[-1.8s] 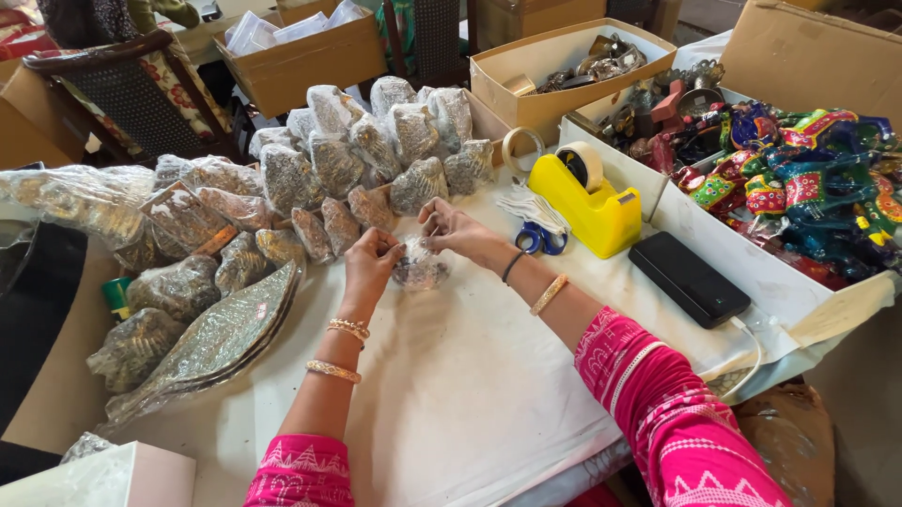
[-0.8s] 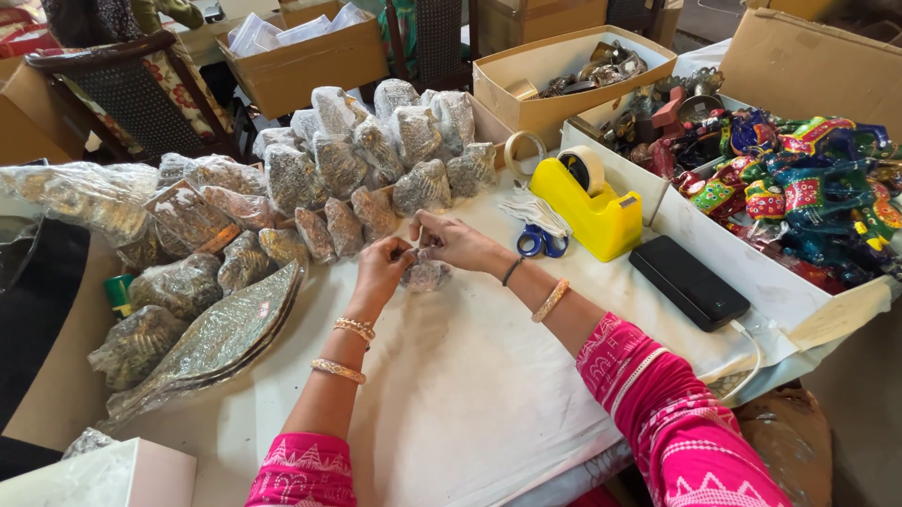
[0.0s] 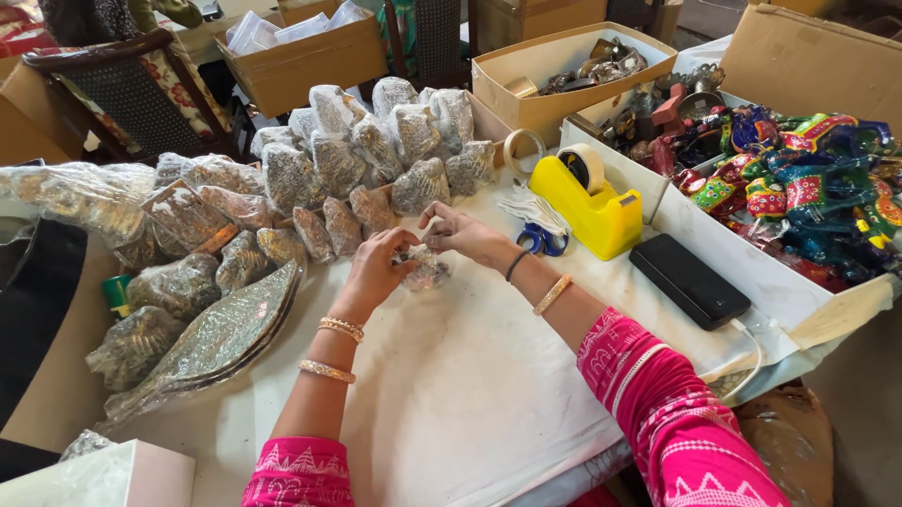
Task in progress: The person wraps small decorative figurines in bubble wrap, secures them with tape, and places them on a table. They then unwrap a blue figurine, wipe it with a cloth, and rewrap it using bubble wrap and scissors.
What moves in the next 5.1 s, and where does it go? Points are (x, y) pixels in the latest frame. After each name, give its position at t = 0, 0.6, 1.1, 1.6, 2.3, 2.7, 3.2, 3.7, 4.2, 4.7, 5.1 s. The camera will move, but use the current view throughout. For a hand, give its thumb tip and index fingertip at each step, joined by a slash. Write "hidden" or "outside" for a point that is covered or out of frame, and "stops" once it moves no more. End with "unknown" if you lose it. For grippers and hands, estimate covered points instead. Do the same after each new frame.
small colourful bubble-wrapped figurine: (424, 270) (426, 271) (427, 272) (428, 272) (425, 269) (426, 269) (424, 265) (405, 261) (410, 270) stops
left hand: (418, 265)/(415, 240) (413, 263)/(413, 247) (415, 265)/(415, 252) (413, 263)/(417, 249) (412, 264)/(416, 249) (413, 262)/(415, 250) (413, 261)/(410, 243) (413, 273)/(406, 236) (407, 267)/(393, 234) (397, 266)/(393, 256) (403, 260)/(396, 254)
right hand: (424, 243)/(423, 229) (428, 243)/(427, 230) (426, 245)/(426, 227) (425, 254)/(428, 233) (431, 243)/(423, 231) (436, 209)/(434, 206) (426, 244)/(419, 234) (410, 254)/(406, 244) (411, 257)/(401, 240) (412, 254)/(408, 240) (409, 254)/(407, 243)

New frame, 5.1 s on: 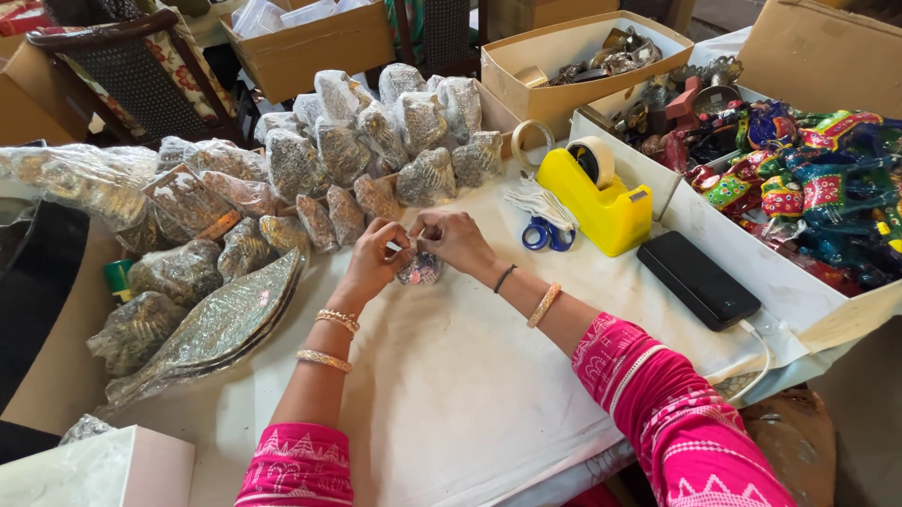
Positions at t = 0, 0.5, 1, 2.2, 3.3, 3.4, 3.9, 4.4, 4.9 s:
right hand: (417, 246)/(416, 235) (413, 252)/(412, 234) (416, 245)/(413, 239) (416, 250)/(414, 239) (414, 247)/(416, 240) (415, 247)/(419, 240) (413, 243)/(419, 238) (475, 181)/(477, 169) (633, 163)/(642, 164)

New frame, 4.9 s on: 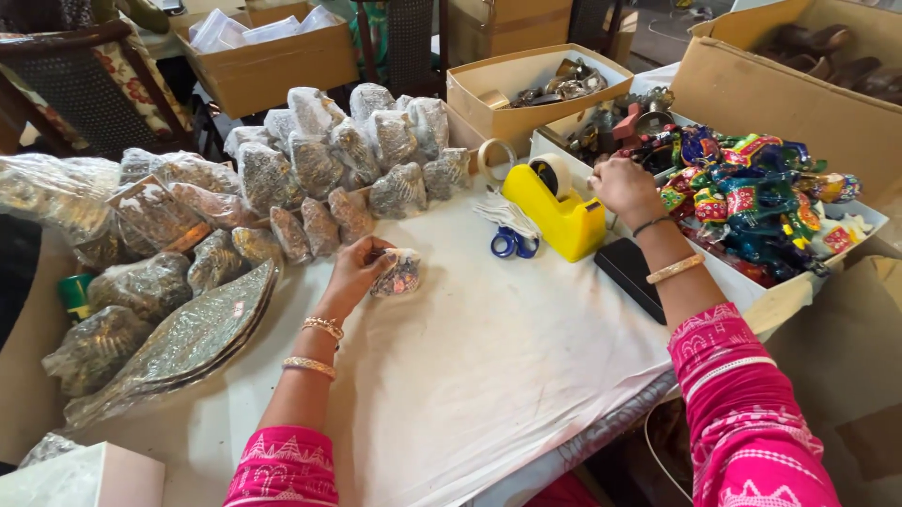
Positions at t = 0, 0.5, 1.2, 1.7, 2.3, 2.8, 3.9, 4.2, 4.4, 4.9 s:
strip of clear tape: hidden hidden (583, 177) (593, 200) (605, 202) (610, 207) (568, 217) (429, 249) (412, 249) (407, 253)
right hand: (589, 179)/(596, 180) (587, 194)/(596, 191) (593, 176)/(600, 169) (598, 204)/(609, 194) (601, 203)/(613, 193) (603, 211)/(615, 204) (558, 209)/(564, 206) (434, 246)/(442, 234) (412, 248)/(422, 236) (408, 256)/(415, 244)

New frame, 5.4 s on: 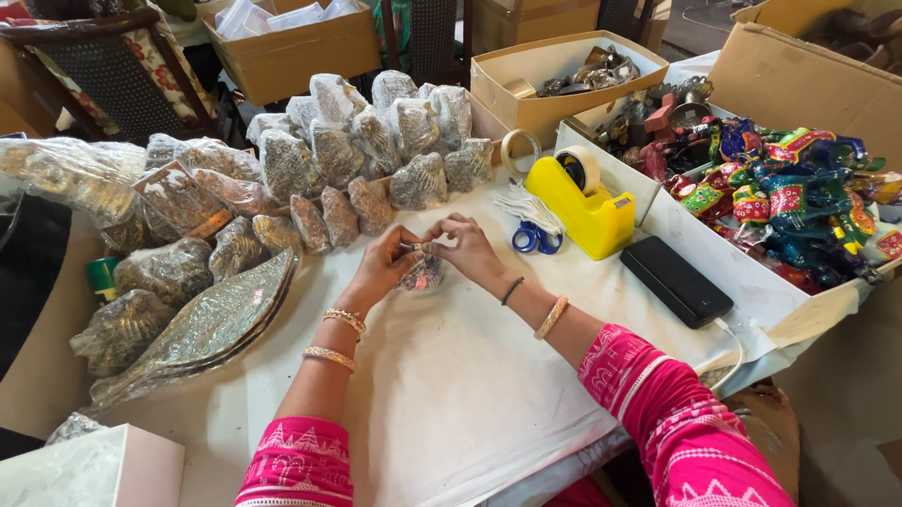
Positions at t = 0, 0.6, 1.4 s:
small colourful bubble-wrapped figurine: (421, 268) (423, 270) (416, 247)
left hand: (420, 257)/(415, 247) (422, 256)/(414, 233) (387, 232)/(398, 236)
right hand: (425, 249)/(427, 240) (428, 252)/(427, 245) (422, 269)/(420, 230)

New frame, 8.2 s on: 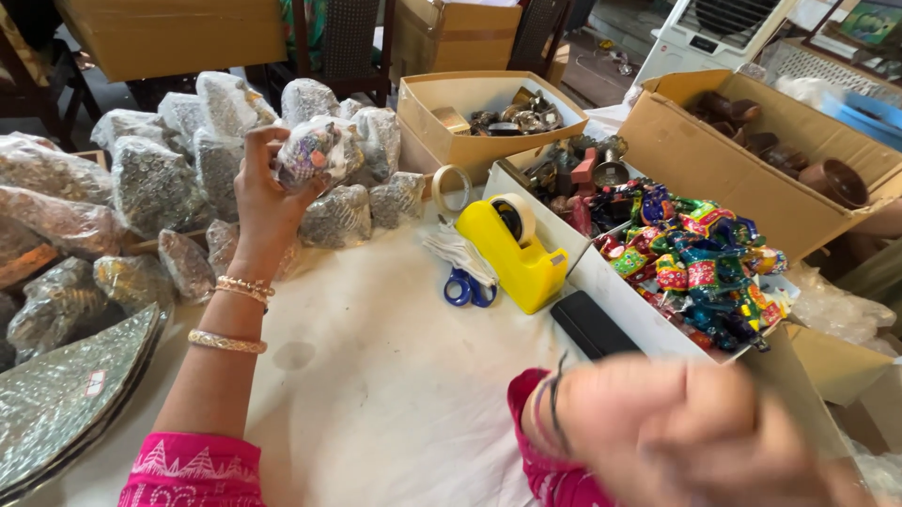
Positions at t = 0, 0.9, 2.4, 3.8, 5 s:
small colourful bubble-wrapped figurine: (318, 152) (370, 171) (380, 153) stops
grey bubble-wrapped figurine: (378, 141) (378, 141) (378, 141) (400, 130) (421, 116)
left hand: (327, 177)/(287, 137) (360, 194)/(353, 142) (412, 302)/(396, 299) (416, 298)/(396, 297) (418, 297)/(395, 299)
right hand: outside/(781, 488) (360, 180)/(371, 149) (359, 165)/(401, 129) (401, 160)/(412, 101) (403, 127)/(447, 104)

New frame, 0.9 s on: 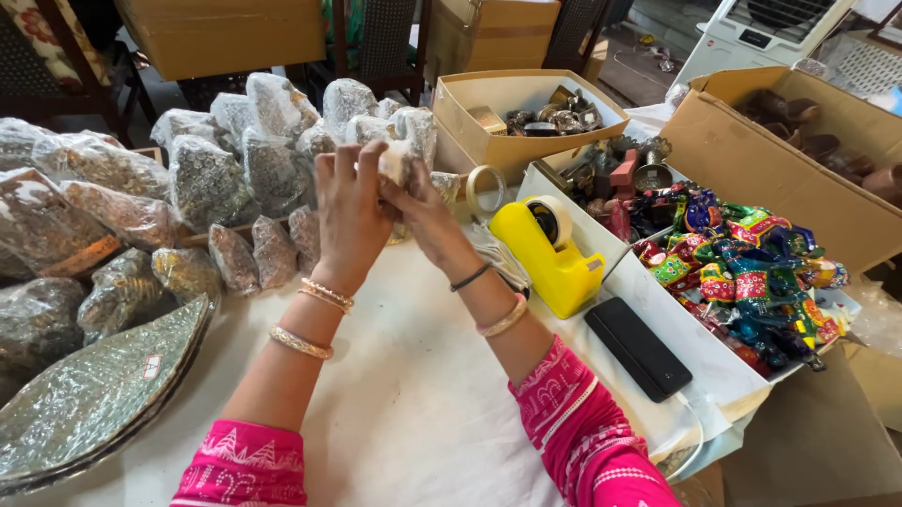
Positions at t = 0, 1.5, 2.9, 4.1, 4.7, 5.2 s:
small colourful bubble-wrapped figurine: (396, 172) (407, 152) stops
grey bubble-wrapped figurine: (416, 134) (416, 134) (427, 130) (449, 117) (444, 130) (426, 121)
left hand: (385, 195)/(380, 143) (435, 303)/(419, 299) (439, 299)/(419, 297) stops
right hand: (386, 181)/(398, 150) (386, 165)/(428, 128) (428, 159)/(440, 101) (431, 127)/(476, 103) (430, 159)/(457, 113) (411, 141)/(441, 107)

